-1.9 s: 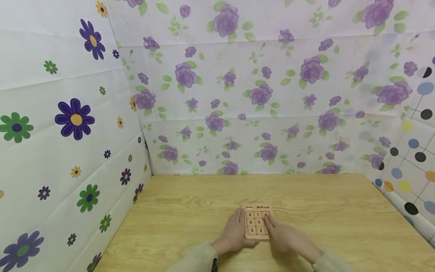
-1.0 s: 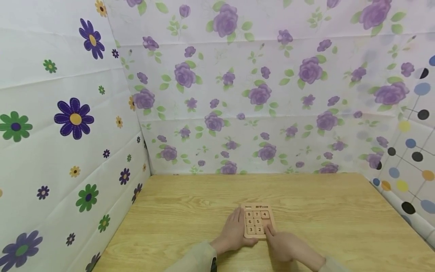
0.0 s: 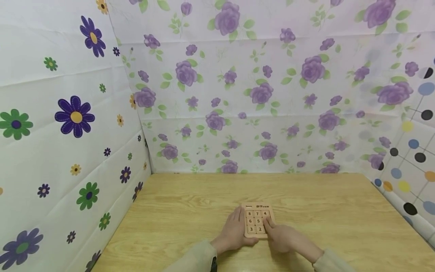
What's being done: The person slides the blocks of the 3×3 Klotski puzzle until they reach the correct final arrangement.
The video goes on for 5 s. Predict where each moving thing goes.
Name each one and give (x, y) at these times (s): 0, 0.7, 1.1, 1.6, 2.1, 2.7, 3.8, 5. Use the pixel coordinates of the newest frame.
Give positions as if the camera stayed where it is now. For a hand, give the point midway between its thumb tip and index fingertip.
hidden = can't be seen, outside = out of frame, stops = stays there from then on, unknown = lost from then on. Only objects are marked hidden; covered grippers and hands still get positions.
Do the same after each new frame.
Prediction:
wooden number 2 tile: (260, 229) (260, 229) (260, 229) (261, 229) (263, 229) (267, 229) stops
right hand: (263, 227) (260, 226) (256, 233) (257, 235) (260, 235) (263, 235) (264, 233) (251, 236)

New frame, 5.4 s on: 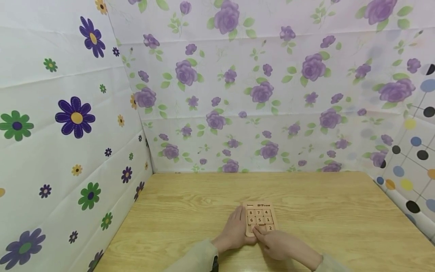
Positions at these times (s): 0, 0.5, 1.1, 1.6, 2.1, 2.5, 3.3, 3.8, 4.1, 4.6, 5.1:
wooden number 6 tile: (251, 220) (251, 220) (251, 220) (251, 220) (251, 220) (251, 221) (252, 225) (253, 228) stops
right hand: (254, 235) (257, 234) (260, 235) (254, 229) (249, 225) (249, 225) (253, 232) (258, 237) (259, 238) (258, 235) (250, 223)

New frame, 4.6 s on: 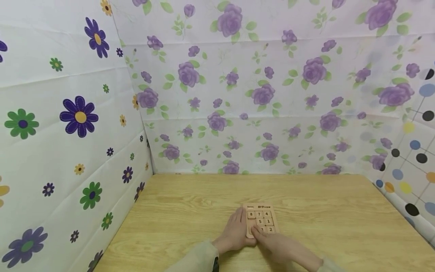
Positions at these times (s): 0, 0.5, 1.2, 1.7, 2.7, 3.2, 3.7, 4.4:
right hand: (258, 237) (251, 225) (249, 222) (249, 224) (256, 220) (254, 219) (249, 219) (257, 218)

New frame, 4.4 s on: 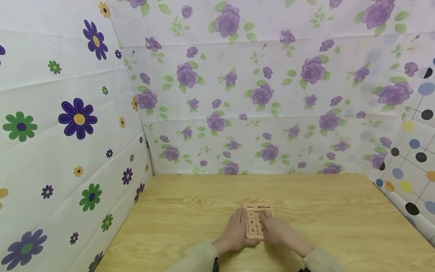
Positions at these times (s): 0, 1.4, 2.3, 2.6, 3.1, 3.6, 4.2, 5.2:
right hand: (256, 219) (257, 221) (267, 229) (266, 229) (264, 223) (263, 220) (264, 228) (265, 227)

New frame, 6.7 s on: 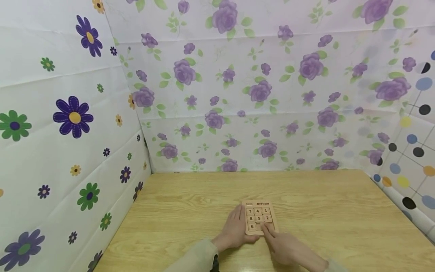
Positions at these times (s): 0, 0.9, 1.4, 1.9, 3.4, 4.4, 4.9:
wooden number 6 tile: (252, 227) (252, 227) (254, 227) (253, 226) (262, 226) hidden hidden
right hand: (263, 233) (264, 233) (256, 234) (255, 235) (263, 234) (250, 226) (252, 227)

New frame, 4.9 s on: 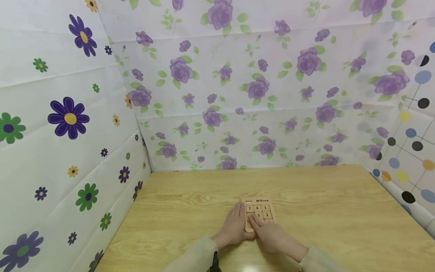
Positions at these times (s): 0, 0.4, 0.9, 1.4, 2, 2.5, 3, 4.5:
right hand: (251, 224) (252, 227) (253, 232) (247, 235) (250, 231) (251, 232) (252, 226) (241, 220)

